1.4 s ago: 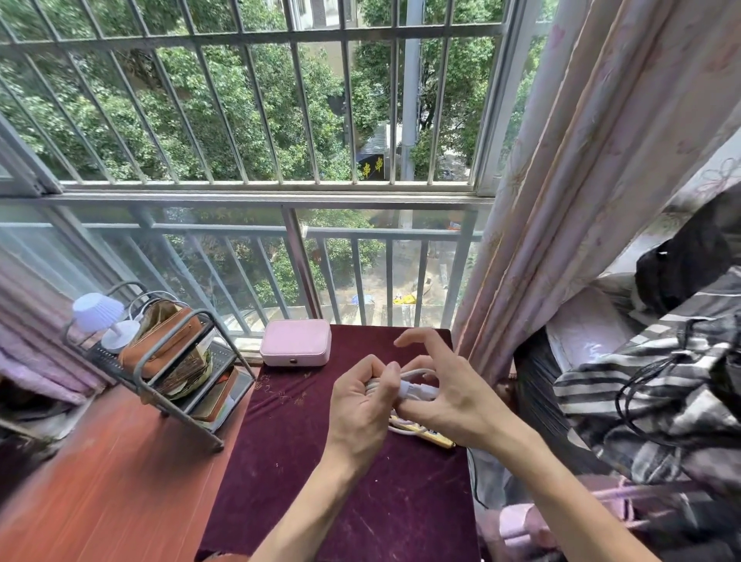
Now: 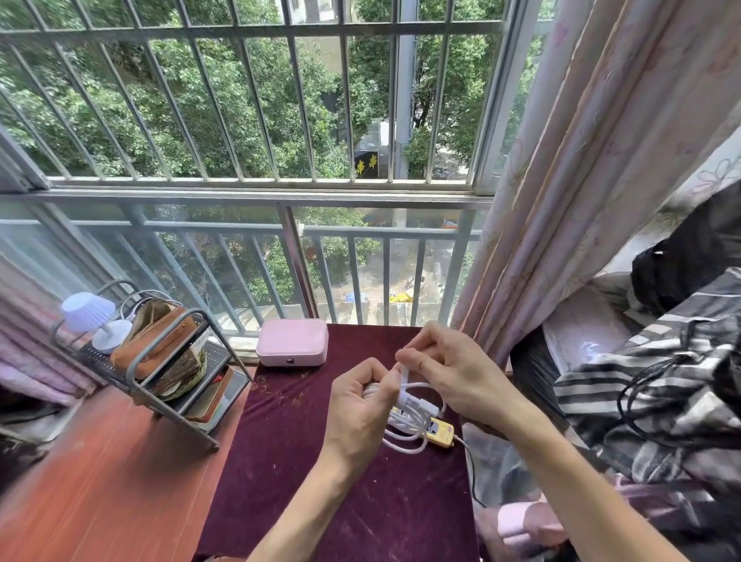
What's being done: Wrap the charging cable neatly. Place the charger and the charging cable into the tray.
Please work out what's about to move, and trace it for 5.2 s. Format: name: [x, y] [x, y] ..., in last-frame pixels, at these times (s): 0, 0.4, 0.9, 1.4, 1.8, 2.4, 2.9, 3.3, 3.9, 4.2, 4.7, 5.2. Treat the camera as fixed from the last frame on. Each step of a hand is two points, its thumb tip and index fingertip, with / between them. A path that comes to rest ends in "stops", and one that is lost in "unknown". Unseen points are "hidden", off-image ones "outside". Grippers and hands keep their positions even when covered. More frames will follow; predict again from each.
white charging cable: [405, 417] [411, 406] [416, 393] [417, 389] [427, 370] [419, 397] [400, 394] [402, 440] [428, 492] [436, 498] [443, 521] outside
white charger plug: hidden [338, 440] [338, 440] [338, 440] [338, 440] [338, 440] [338, 440] [338, 440] [340, 441] [329, 448] [291, 529] outside
left hand: [403, 369]/[390, 403] [393, 355]/[403, 395] [389, 355]/[430, 378] [391, 342]/[413, 372] [435, 393]/[425, 398] [391, 377]/[416, 383] [377, 387]/[400, 413] [360, 435]/[385, 451] [350, 444]/[333, 445] [337, 451]/[325, 454] [296, 528]/[292, 539] outside
right hand: [397, 354]/[405, 358] [393, 354]/[406, 360] [408, 394]/[421, 394] [414, 386]/[410, 378] [443, 379]/[421, 381] [437, 389]/[415, 400] [411, 403]/[400, 399] [416, 439]/[407, 444] [444, 487]/[434, 485] [448, 491]/[441, 491] [460, 514]/[454, 513] [359, 541]/[358, 552]

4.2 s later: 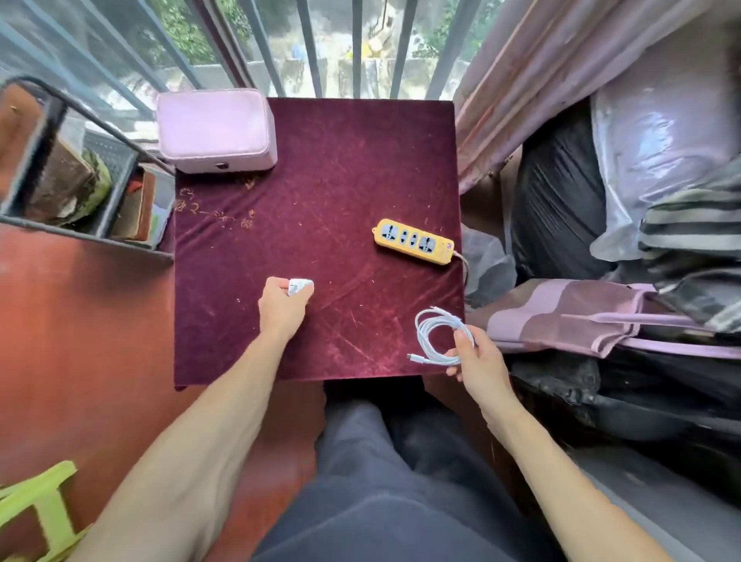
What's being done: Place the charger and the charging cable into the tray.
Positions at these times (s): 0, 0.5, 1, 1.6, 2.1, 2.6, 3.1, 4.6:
white charging cable: [442, 337] [462, 386] [346, 443] [67, 544] outside outside outside outside
white charger plug: [300, 287] [268, 406] outside outside outside outside outside outside
left hand: [311, 288]/[296, 291] [274, 402]/[273, 406] outside outside outside outside outside outside
right hand: [458, 331]/[448, 329] [484, 375]/[477, 374] [359, 416]/[358, 425] [71, 520]/[89, 518] outside outside outside outside

